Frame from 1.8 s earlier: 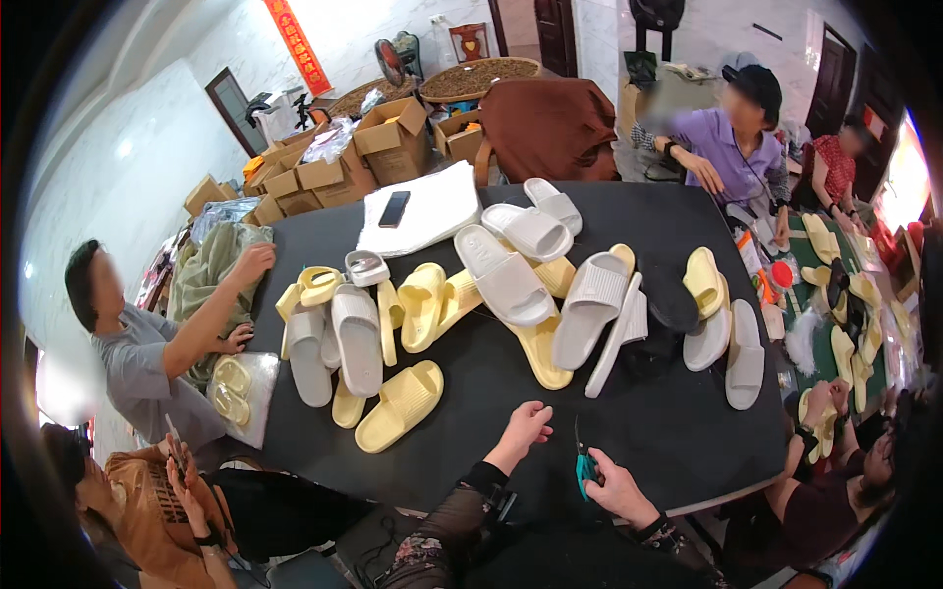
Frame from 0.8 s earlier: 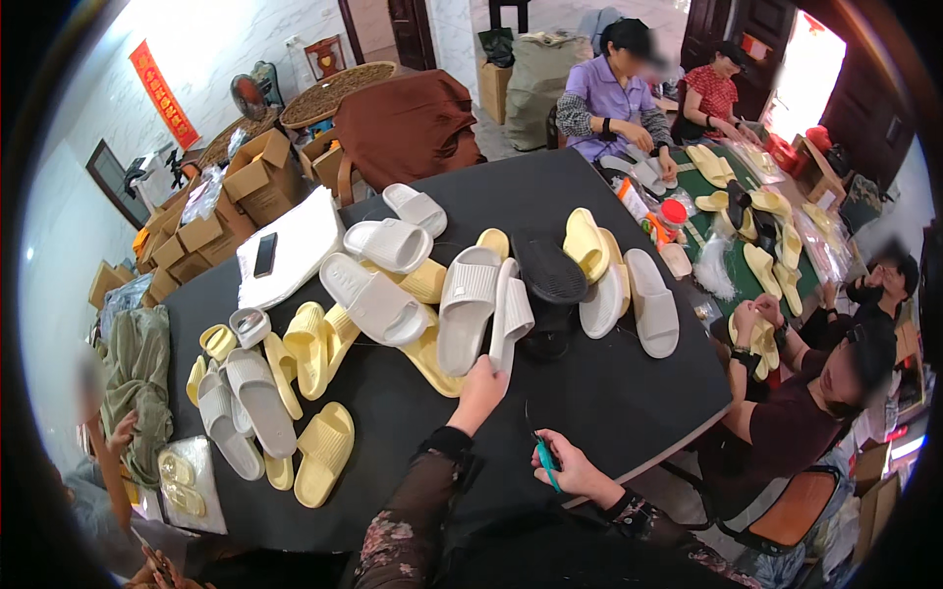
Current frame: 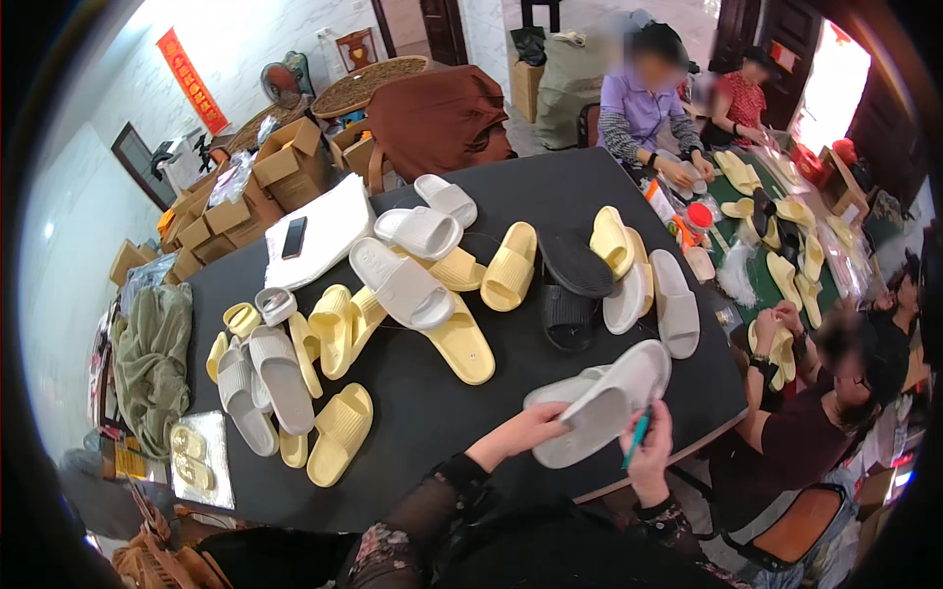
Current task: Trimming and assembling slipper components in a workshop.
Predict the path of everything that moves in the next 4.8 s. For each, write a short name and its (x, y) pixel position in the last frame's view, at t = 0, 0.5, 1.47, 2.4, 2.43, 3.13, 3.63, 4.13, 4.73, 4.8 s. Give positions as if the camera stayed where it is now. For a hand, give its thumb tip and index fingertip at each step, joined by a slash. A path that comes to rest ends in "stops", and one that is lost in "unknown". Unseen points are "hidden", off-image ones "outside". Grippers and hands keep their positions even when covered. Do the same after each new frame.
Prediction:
teal-handled scissors: (639, 428) (667, 401) (664, 377) (575, 433) (576, 431) (574, 443) (564, 450) (552, 468) (542, 468) (543, 468)
light grey slipper: (604, 405) (639, 391) stops
light grey slipper: (567, 392) (593, 377) (631, 354) stops
light grey slipper: (401, 283) (401, 283) (479, 439) (466, 462) (466, 461) (458, 464) (451, 473) (471, 469) (471, 453) (472, 454)
light grey slipper: (418, 231) (418, 231) (496, 339) (518, 375) (518, 375) (514, 419) (495, 438) (457, 406) (431, 400) (432, 401)
left hand: (568, 429)/(581, 413) (509, 310)/(500, 290) (474, 422)/(472, 420) (460, 427)/(453, 409) (465, 424)/(457, 403) (511, 455)/(507, 447) (494, 469)/(491, 460) (447, 441)/(446, 432) (455, 455)/(435, 423) (455, 455)/(435, 423)
right hand: (623, 430)/(651, 399) (657, 408)/(680, 383) (660, 385)/(677, 358) (563, 449)/(574, 416) (562, 449)/(574, 416) (565, 456)/(574, 424) (551, 467)/(557, 433) (540, 487)/(545, 447) stops

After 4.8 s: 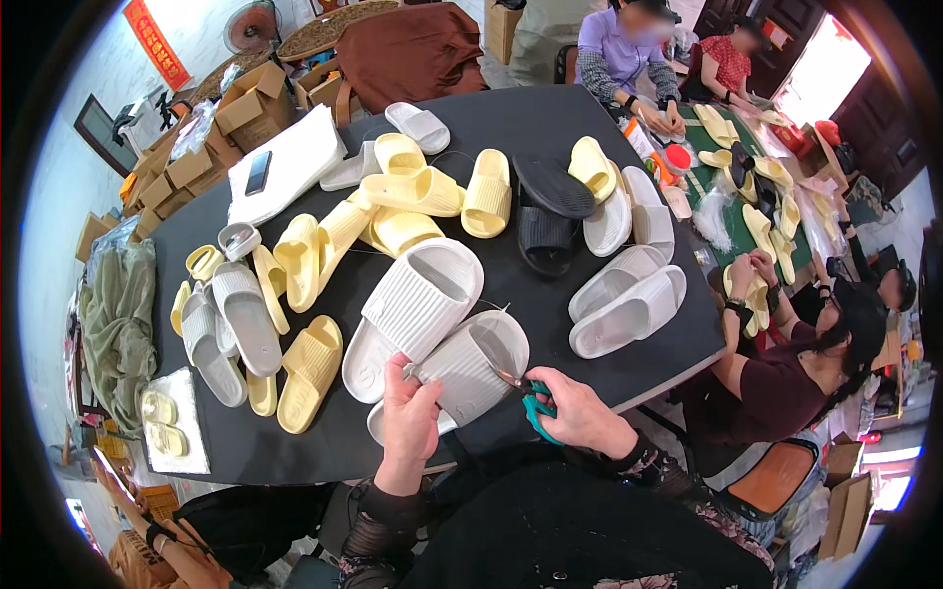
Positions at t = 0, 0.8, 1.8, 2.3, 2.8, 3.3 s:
teal-handled scissors: (529, 395) (524, 354) (545, 359) stops
light grey slipper: (458, 374) (439, 314) (431, 251) (406, 275) (417, 251) (416, 266)
light grey slipper: (413, 317) (385, 254) (375, 221) (419, 205) (481, 198) (525, 244)
left hand: (438, 380)/(414, 345) (389, 298)/(399, 287) (410, 234)/(391, 233) (457, 247)/(452, 236) (482, 261)/(486, 246) (483, 260)/(487, 248)
right hand: (533, 409)/(532, 378) (534, 367)/(532, 340) (461, 388)/(456, 381) (464, 383)/(466, 384) stops

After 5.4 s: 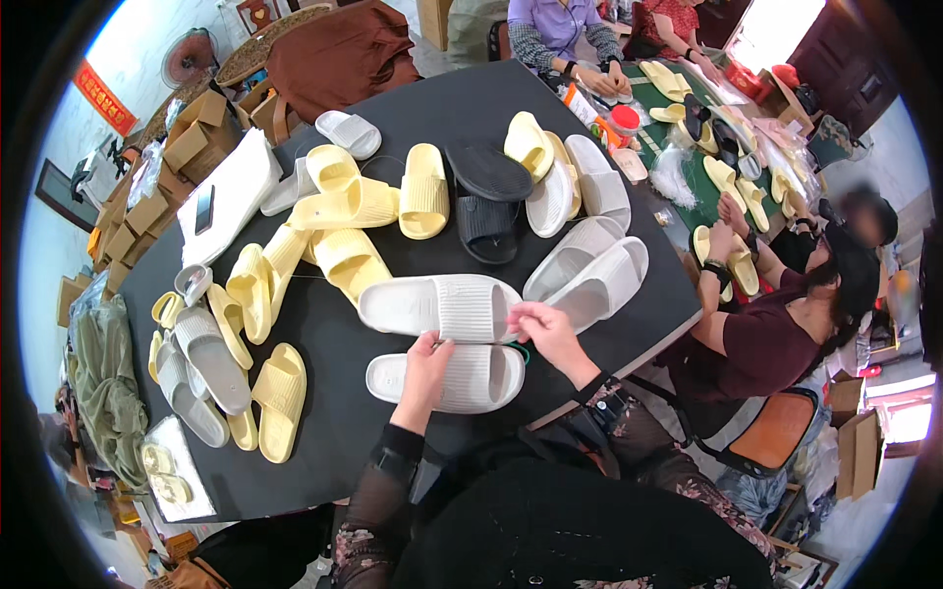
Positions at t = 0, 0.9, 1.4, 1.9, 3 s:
teal-handled scissors: (522, 350) (492, 344) (472, 370) (475, 369) (502, 328)
light grey slipper: (448, 378) (392, 401) (408, 410) (411, 409) (444, 418)
light grey slipper: (441, 308) (342, 357) (368, 349) (381, 348) (421, 362)
left hand: (452, 345)/(450, 333) (372, 399)/(362, 373) (408, 406)/(398, 379) (424, 408)/(416, 381) (440, 403)/(423, 376)
right hand: (520, 320)/(510, 312) (512, 355)/(504, 328) (476, 394)/(472, 343) (482, 378)/(478, 348) (507, 339)/(513, 312)

